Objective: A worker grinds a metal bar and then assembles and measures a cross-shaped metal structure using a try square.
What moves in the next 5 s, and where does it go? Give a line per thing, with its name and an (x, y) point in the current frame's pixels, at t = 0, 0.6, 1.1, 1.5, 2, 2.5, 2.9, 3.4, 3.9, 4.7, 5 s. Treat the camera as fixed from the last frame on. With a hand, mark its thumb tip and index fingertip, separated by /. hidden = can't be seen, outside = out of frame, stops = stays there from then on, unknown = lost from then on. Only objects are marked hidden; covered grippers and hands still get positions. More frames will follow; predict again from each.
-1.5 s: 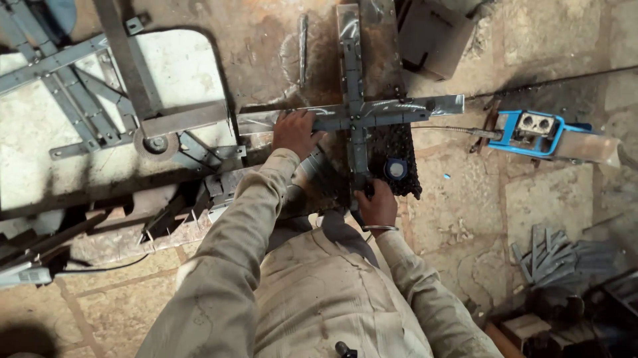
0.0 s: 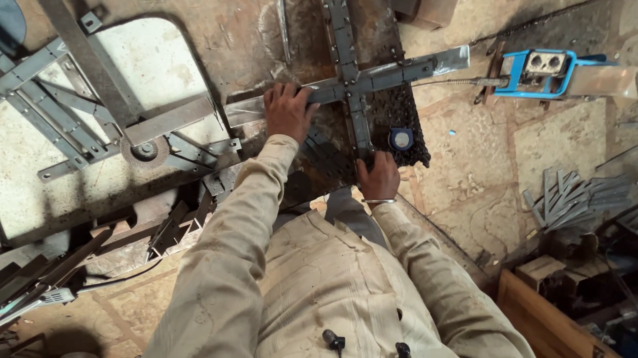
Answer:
welded steel flat-bar cross: (351, 85) (356, 87) (354, 87) (356, 85) (358, 87) (366, 90) (349, 78) (335, 92) (344, 93) (346, 82) (346, 85)
left hand: (317, 107)/(309, 89) (317, 105)/(312, 89) (316, 107)/(310, 91) (318, 105)/(297, 82) (311, 106)/(284, 89) (312, 112)/(278, 83) (306, 127)/(285, 96) (313, 125)/(299, 99) (311, 119)/(309, 100) (311, 112)/(303, 100) (311, 112)/(304, 105)
right hand: (359, 160)/(373, 156) (361, 162)/(376, 160) (360, 163)/(374, 160) (365, 167)/(382, 162) (372, 165)/(383, 165) (376, 175)/(391, 169) (399, 196)/(403, 185) (400, 194)/(404, 183) (390, 197)/(394, 183) stops

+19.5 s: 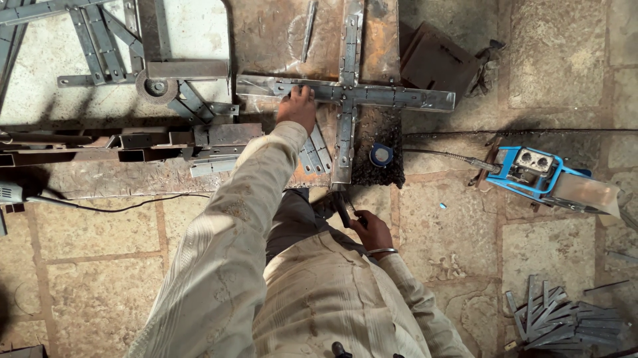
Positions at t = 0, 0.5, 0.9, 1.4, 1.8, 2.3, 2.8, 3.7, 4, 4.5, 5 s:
right hand: (351, 221)/(357, 213) (351, 220)/(358, 212) (353, 220)/(358, 212) (351, 222)/(357, 214) (351, 222)/(357, 214) (351, 222)/(357, 214) (351, 222)/(357, 214) (350, 222)/(356, 214) (350, 222)/(356, 214) (349, 217)/(359, 199) (337, 191)/(347, 158)

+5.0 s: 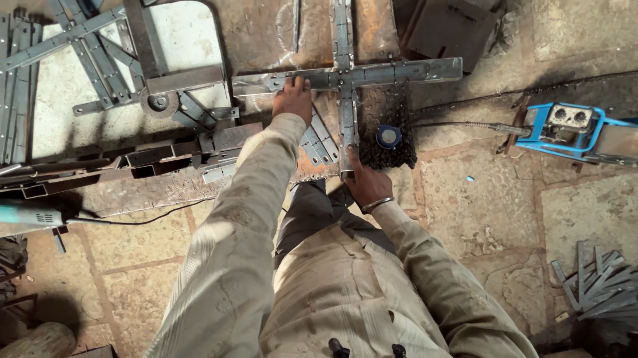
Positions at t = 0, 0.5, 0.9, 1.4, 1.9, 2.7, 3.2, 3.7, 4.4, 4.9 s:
right hand: (345, 181)/(351, 146) (344, 182)/(350, 145) (338, 177)/(364, 146) (344, 150)/(362, 154) (345, 149)/(363, 152) (341, 130)/(360, 126) (356, 147)/(374, 141) (361, 153)/(368, 153) (360, 144)/(369, 149) (336, 172)/(358, 150)

